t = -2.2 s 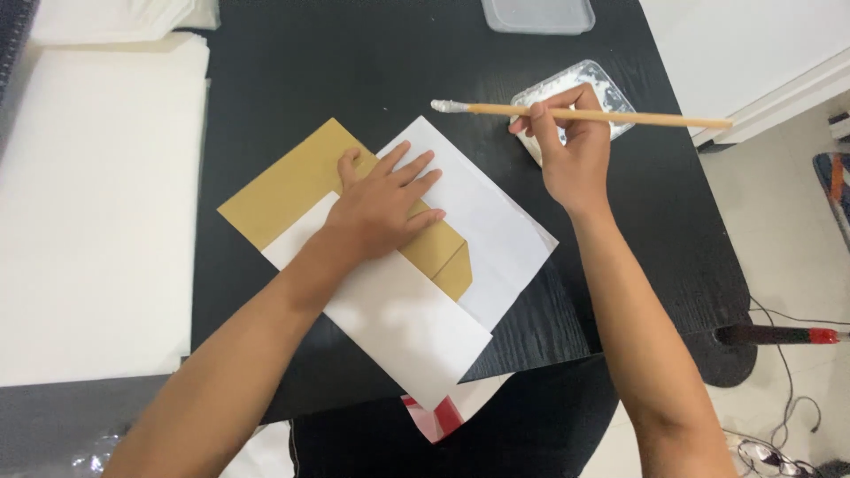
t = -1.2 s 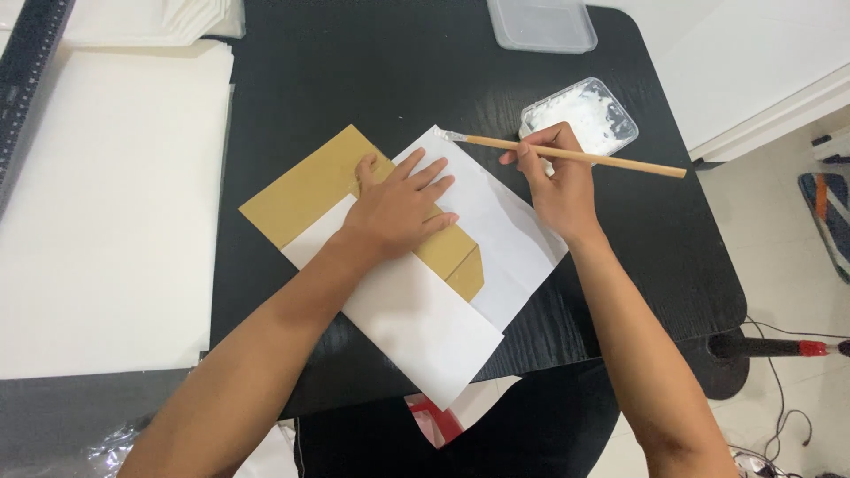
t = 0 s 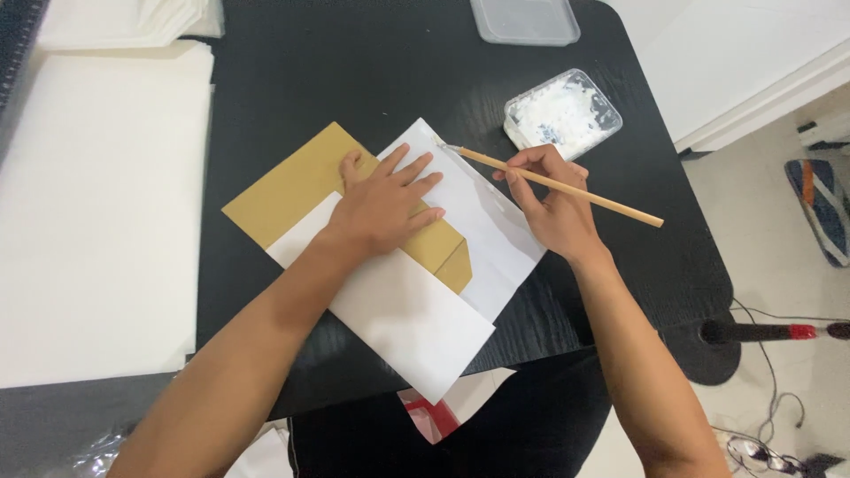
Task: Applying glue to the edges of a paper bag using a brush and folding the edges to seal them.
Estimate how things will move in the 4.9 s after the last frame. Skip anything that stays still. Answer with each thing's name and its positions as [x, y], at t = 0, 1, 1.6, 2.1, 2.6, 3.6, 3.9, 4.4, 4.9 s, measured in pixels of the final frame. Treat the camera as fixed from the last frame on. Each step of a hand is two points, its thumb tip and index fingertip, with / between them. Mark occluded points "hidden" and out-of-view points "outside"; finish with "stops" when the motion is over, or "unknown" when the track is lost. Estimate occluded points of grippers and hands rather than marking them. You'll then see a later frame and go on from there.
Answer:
long wooden glue brush: [551, 183] [575, 215] [585, 241] [600, 256] [619, 270] [728, 144] [694, 77] [680, 90] [673, 99]
right hand: [507, 172]/[508, 165] [529, 204]/[527, 192] [554, 215]/[536, 216] [567, 235]/[552, 224] [580, 250]/[563, 241] [677, 132]/[668, 130] [643, 77]/[631, 83] [634, 83]/[621, 92] [642, 88]/[620, 104]

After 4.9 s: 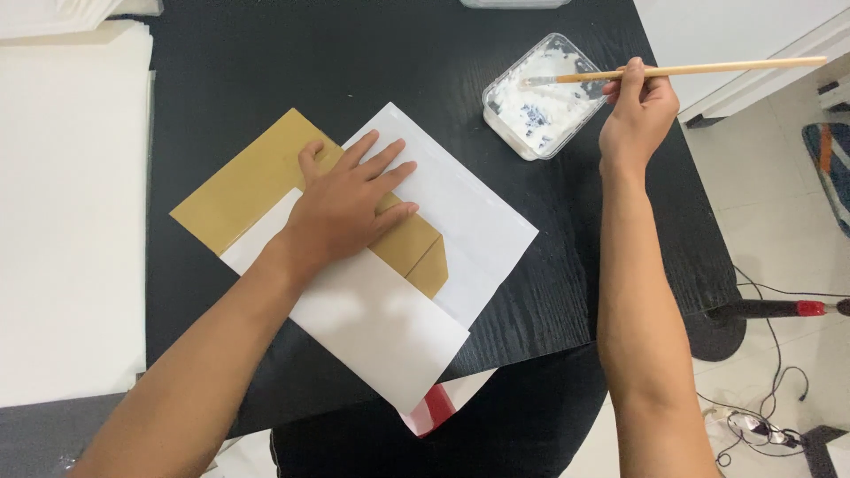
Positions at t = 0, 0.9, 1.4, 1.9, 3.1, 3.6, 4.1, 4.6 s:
long wooden glue brush: [675, 70] [695, 65] [692, 51] [691, 51] [684, 52] [682, 56] [679, 65] [667, 66]
right hand: [639, 59]/[615, 78] [656, 54]/[635, 68] [619, 49]/[613, 55] [617, 53]/[611, 61] [618, 61]/[606, 60] [619, 66]/[605, 64] [632, 72]/[621, 65] [619, 75]/[610, 67]

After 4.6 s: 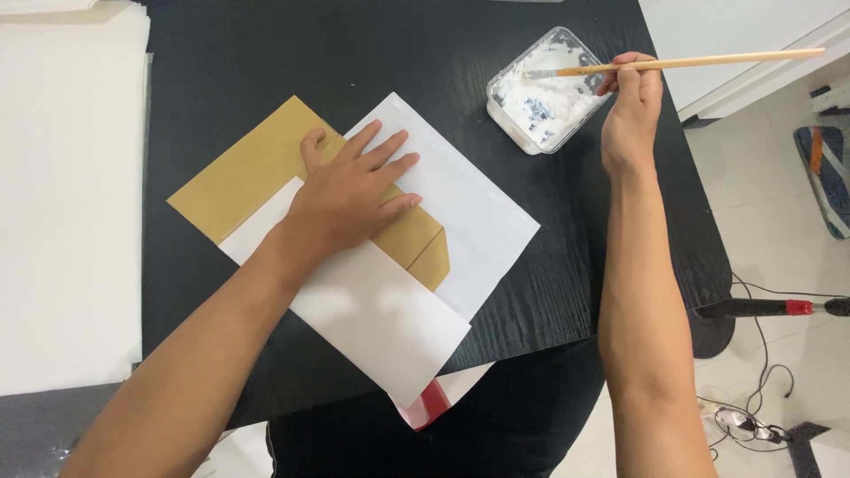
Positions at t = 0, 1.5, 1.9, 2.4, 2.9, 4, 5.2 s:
long wooden glue brush: [673, 62] [646, 132] [584, 153] [583, 164] [594, 186] [608, 224] [627, 254]
right hand: [625, 71]/[615, 62] [587, 129]/[580, 123] [532, 144]/[528, 136] [527, 155]/[526, 150] [542, 173]/[541, 167] [558, 211]/[553, 201] [586, 232]/[578, 225]

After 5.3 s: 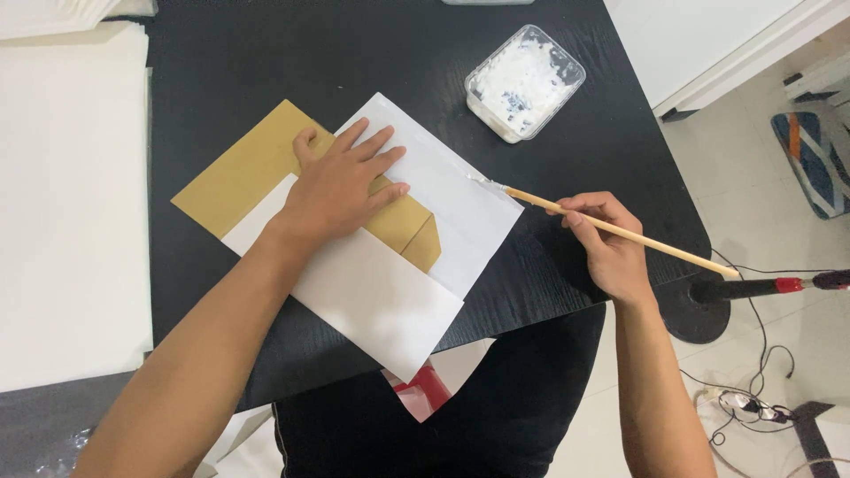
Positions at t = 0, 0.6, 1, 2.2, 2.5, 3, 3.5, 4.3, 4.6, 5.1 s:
long wooden glue brush: [606, 226] [622, 238] [643, 210] [673, 212] [671, 215] [680, 237] [663, 212] [668, 172] [684, 167] [693, 159]
right hand: [566, 208]/[559, 202] [583, 224]/[578, 213] [601, 186]/[586, 184] [599, 192]/[592, 196] [618, 195]/[608, 205] [625, 213]/[612, 217] [605, 186]/[593, 191] [581, 179]/[573, 178] [593, 184]/[587, 185] [625, 158]/[622, 168]

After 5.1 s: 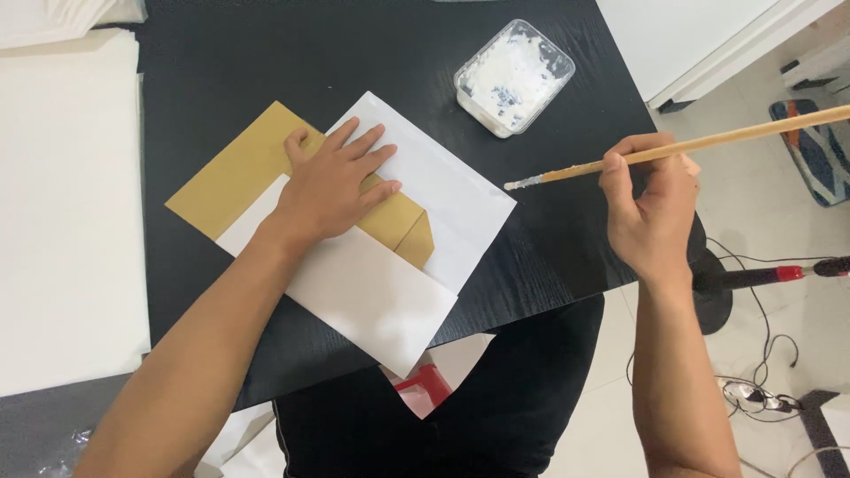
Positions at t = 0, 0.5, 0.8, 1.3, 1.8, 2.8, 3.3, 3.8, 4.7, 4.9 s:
long wooden glue brush: [680, 147] [584, 146] [550, 155] [550, 161] [576, 171] [539, 132] [578, 125] [618, 137] [564, 137] [525, 120]
right hand: [613, 148]/[610, 159] [527, 132]/[531, 140] [498, 137]/[503, 146] [498, 139]/[502, 147] [529, 150]/[533, 156] [472, 131]/[471, 129] [513, 125]/[503, 123] [555, 127]/[542, 127] [511, 125]/[505, 115] [470, 118]/[470, 93]

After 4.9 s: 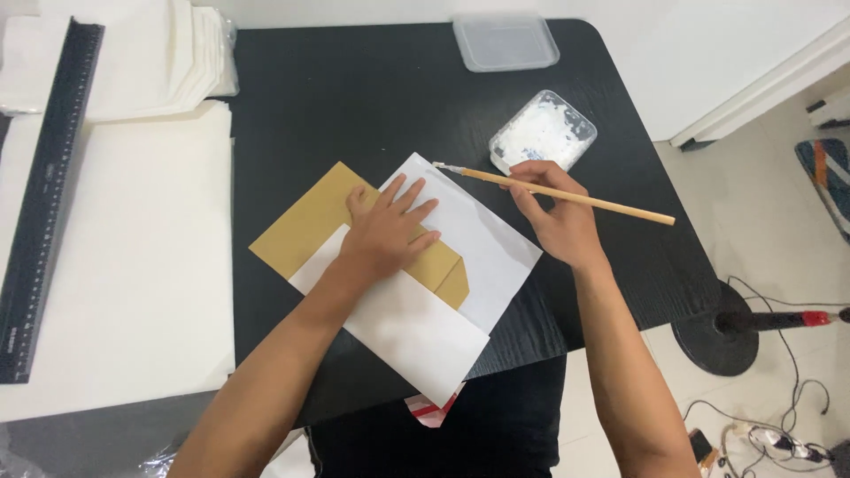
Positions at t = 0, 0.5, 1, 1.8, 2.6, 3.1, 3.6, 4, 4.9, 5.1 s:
long wooden glue brush: [554, 193] [519, 189] [534, 194] [545, 177] [468, 80] [486, 90] [477, 90] [517, 123] [502, 131] [522, 126]
right hand: [507, 188]/[507, 168] [482, 186]/[476, 174] [488, 193]/[484, 182] [496, 175]/[491, 165] [438, 126]/[440, 128] [439, 119]/[439, 120] [439, 125]/[437, 125] [465, 123]/[466, 122] [457, 139]/[452, 136] [470, 134]/[468, 135]

